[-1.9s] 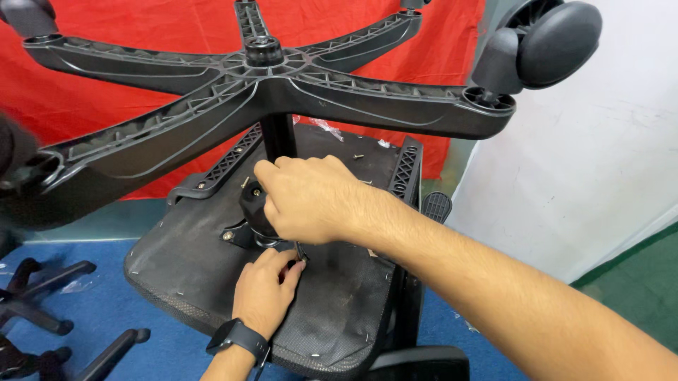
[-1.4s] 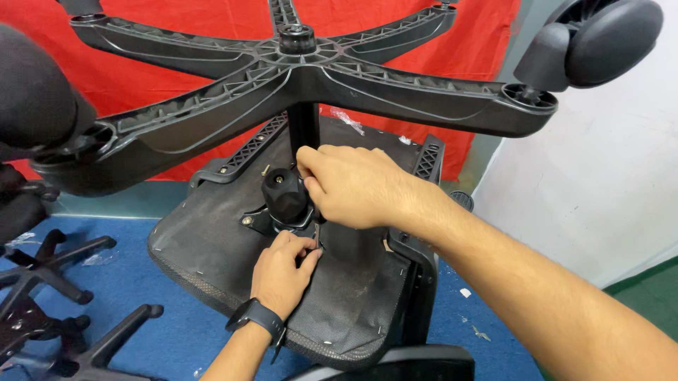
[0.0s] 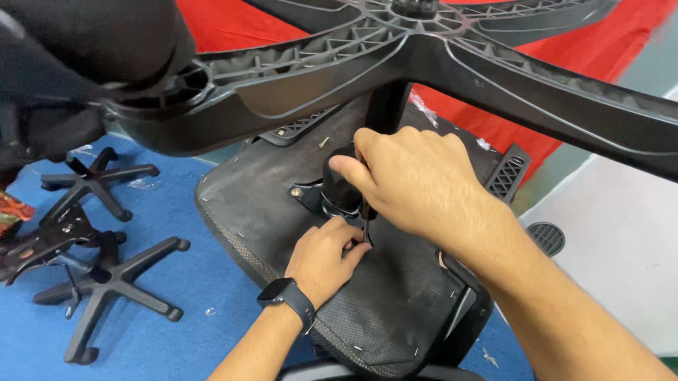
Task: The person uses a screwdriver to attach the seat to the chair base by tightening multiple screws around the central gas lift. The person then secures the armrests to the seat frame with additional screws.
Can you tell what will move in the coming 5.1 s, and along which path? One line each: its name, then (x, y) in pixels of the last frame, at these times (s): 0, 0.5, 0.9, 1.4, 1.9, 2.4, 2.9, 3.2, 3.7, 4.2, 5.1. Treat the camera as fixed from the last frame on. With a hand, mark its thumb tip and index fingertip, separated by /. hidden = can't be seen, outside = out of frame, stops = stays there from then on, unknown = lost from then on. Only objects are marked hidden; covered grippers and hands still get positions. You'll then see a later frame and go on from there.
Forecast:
black-handled screwdriver: (368, 210) (372, 210) (372, 205) (378, 206) (371, 210) (378, 205) (383, 210) (384, 211) (386, 213) (382, 212) (374, 218)
left hand: (366, 247)/(361, 243) (368, 250)/(362, 246) (367, 251)/(360, 245) (363, 252)/(360, 246) (364, 249)/(354, 248) (353, 247)/(351, 244) stops
right hand: (344, 166)/(380, 172) (351, 167)/(380, 163) (372, 177)/(386, 156) (379, 173)/(391, 163) (372, 168)/(387, 168) (376, 164)/(385, 150) (383, 177)/(397, 163) (377, 184)/(408, 176) (383, 200)/(387, 179) (378, 187)/(403, 173) (375, 181)/(390, 159)

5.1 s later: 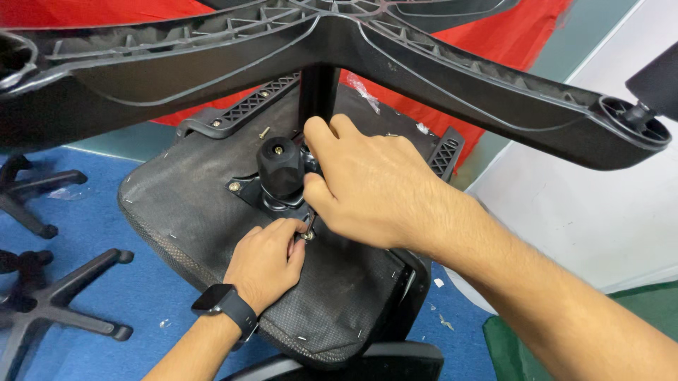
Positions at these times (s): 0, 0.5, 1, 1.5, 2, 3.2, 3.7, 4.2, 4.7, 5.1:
black-handled screwdriver: (314, 216) (318, 202) (320, 191) (315, 198) (314, 198) (316, 191) (307, 197) (305, 201) (300, 200) (322, 194)
left hand: (302, 244)/(303, 233) (305, 245)/(308, 232) (306, 243)/(308, 233) (305, 244)/(306, 235) (304, 244)/(308, 233) (305, 244)/(309, 229) (308, 246)/(309, 243) (311, 246)/(313, 241) (314, 250)/(315, 244) (317, 249)/(317, 241)
right hand: (311, 177)/(328, 151) (309, 182)/(335, 161) (318, 177)/(324, 155) (306, 182)/(329, 160) (309, 175)/(334, 155) (310, 175)/(322, 153) (310, 178)/(314, 157) (290, 190)/(310, 171) (294, 179)/(305, 162) (308, 172)/(346, 155)

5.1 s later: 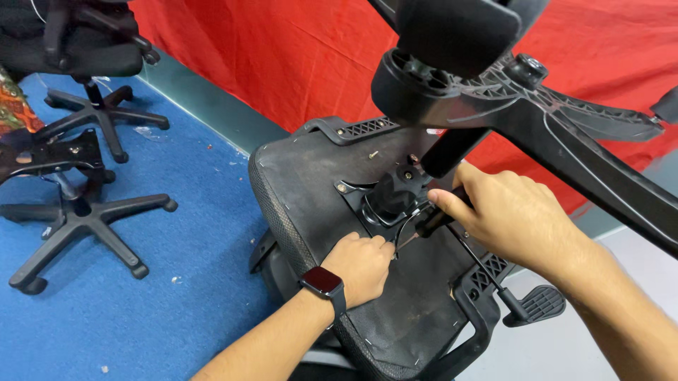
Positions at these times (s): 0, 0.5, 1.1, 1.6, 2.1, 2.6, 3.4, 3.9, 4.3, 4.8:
black-handled screwdriver: (432, 220) (429, 217) (487, 265) (549, 336) (582, 362) (542, 349) (542, 352) (532, 369) (510, 370) (486, 365)
black office chair with wheeled base: (403, 206) (403, 206) (403, 206) (431, 211) (415, 203) (422, 209) (411, 205) (413, 199) (424, 202) (434, 197)
black loop armrest with lattice bracket: (489, 271) (489, 271) (489, 271) (489, 271) (489, 271) (489, 271) (462, 303) (444, 302) (438, 299) (436, 299)
left hand: (384, 267)/(384, 260) (382, 264)/(383, 256) (378, 260)/(380, 253) (383, 247)/(390, 238) (351, 221)/(362, 217) (359, 251)/(358, 224) (345, 244)/(352, 221) (345, 220)/(347, 203) (415, 251)/(410, 245) (419, 256)/(408, 226)
right hand: (432, 199)/(465, 198) (430, 202)/(450, 190) (503, 254)/(519, 265) (575, 338)/(582, 335) (603, 367)/(605, 351) (548, 295)/(541, 300) (479, 336)/(494, 298) (455, 336)/(480, 306) (454, 327)/(468, 303) (435, 323)/(452, 304)

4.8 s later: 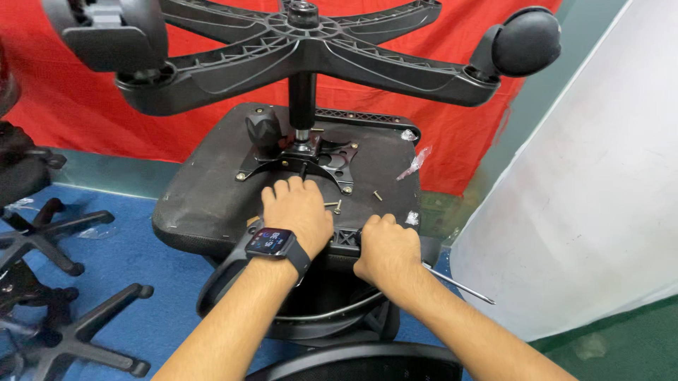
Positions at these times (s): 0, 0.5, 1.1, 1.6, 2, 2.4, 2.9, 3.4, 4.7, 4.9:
black-handled screwdriver: (426, 267) (418, 273) (415, 276) (417, 277) (414, 275) (365, 242) (370, 234) (352, 239) (344, 194) (346, 193)
black office chair with wheeled base: (302, 159) (307, 154) (305, 156) (303, 158) (302, 158) (301, 154) (295, 154) (306, 148) stops
black loop armrest with lattice bracket: (341, 238) (320, 232) (318, 233) (317, 236) (315, 236) (307, 228) (298, 227) (287, 219) (266, 211) (266, 212)
left hand: (327, 212)/(306, 193) (287, 220)/(258, 214) (285, 226)/(262, 215) (286, 223)/(259, 217) (291, 221)/(258, 213) (249, 209)/(229, 224) (223, 218)/(214, 236) (242, 245)/(220, 249) (289, 222)/(267, 229) (289, 222)/(289, 232)
right hand: (372, 258)/(379, 235) (360, 262)/(373, 235) (357, 264)/(367, 237) (360, 264)/(369, 237) (349, 269)/(366, 240) (360, 259)/(372, 232) (366, 264)/(384, 240) (337, 268)/(364, 243) (342, 206)/(343, 196) (341, 206)/(342, 197)

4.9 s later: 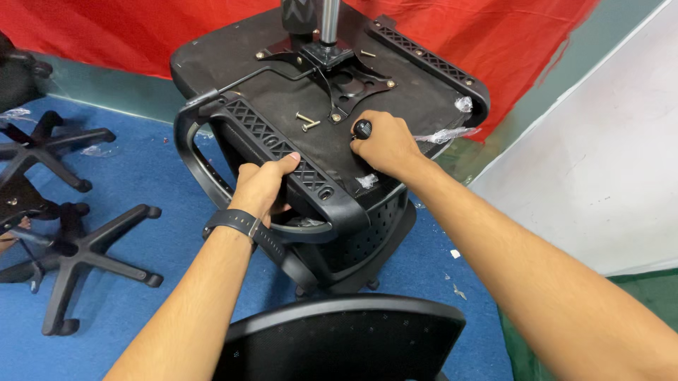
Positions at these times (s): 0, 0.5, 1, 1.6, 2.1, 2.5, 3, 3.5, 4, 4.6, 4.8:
black-handled screwdriver: (362, 129) (337, 120) (311, 126) (336, 152) (335, 163) (380, 196) (383, 194) (378, 185) (382, 185) (385, 186) (372, 172)
black office chair with wheeled base: (325, 66) (323, 63) (327, 61) (325, 63) (319, 60) (318, 62) (306, 63) (298, 57) (303, 58) stops
brass-colored screw: (311, 126) (311, 126) hidden hidden hidden (332, 167) (336, 168) (336, 167) (339, 171) stops
left hand: (294, 155)/(294, 167) (292, 156)/(299, 166) (291, 155)/(298, 163) (289, 154)/(297, 162) (293, 153)/(301, 161) (298, 161)/(308, 168) (302, 167)/(311, 172) (302, 167)/(314, 171) (310, 163)/(328, 178) (319, 174)/(335, 181) (321, 176)/(335, 182)
right hand: (355, 144)/(356, 133) (330, 132)/(332, 120) (312, 139)/(315, 125) (320, 169)/(331, 162) (316, 180)/(325, 164) (333, 173)/(329, 165) (336, 173)/(332, 168) (336, 175)/(336, 170) (341, 174)/(343, 174) stops

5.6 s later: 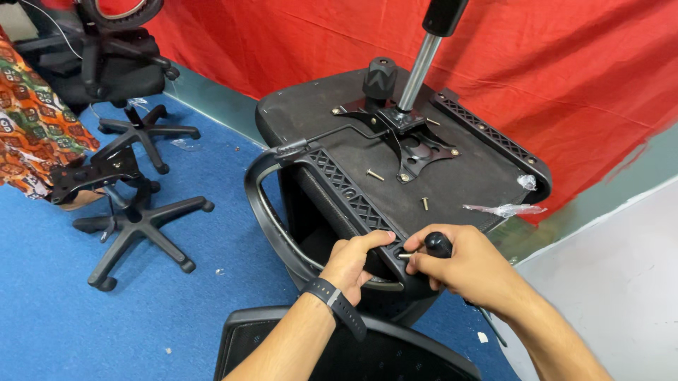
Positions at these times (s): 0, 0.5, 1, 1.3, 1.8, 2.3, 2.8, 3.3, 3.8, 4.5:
black-handled screwdriver: (447, 259) (423, 246) (411, 247) (415, 245) (416, 241) stops
brass-colored screw: (405, 255) (398, 254) (393, 255) (398, 255) (398, 254) (395, 250) (397, 252) (397, 253) (399, 249) (390, 249)
right hand: (413, 259)/(409, 255) (401, 259)/(405, 253) (395, 262)/(397, 246) (404, 256)/(398, 243) (404, 253)/(403, 244) (402, 253)/(404, 244) (405, 252)/(401, 239) (405, 251)/(409, 249) (401, 257)/(410, 256) (393, 256)/(402, 249)

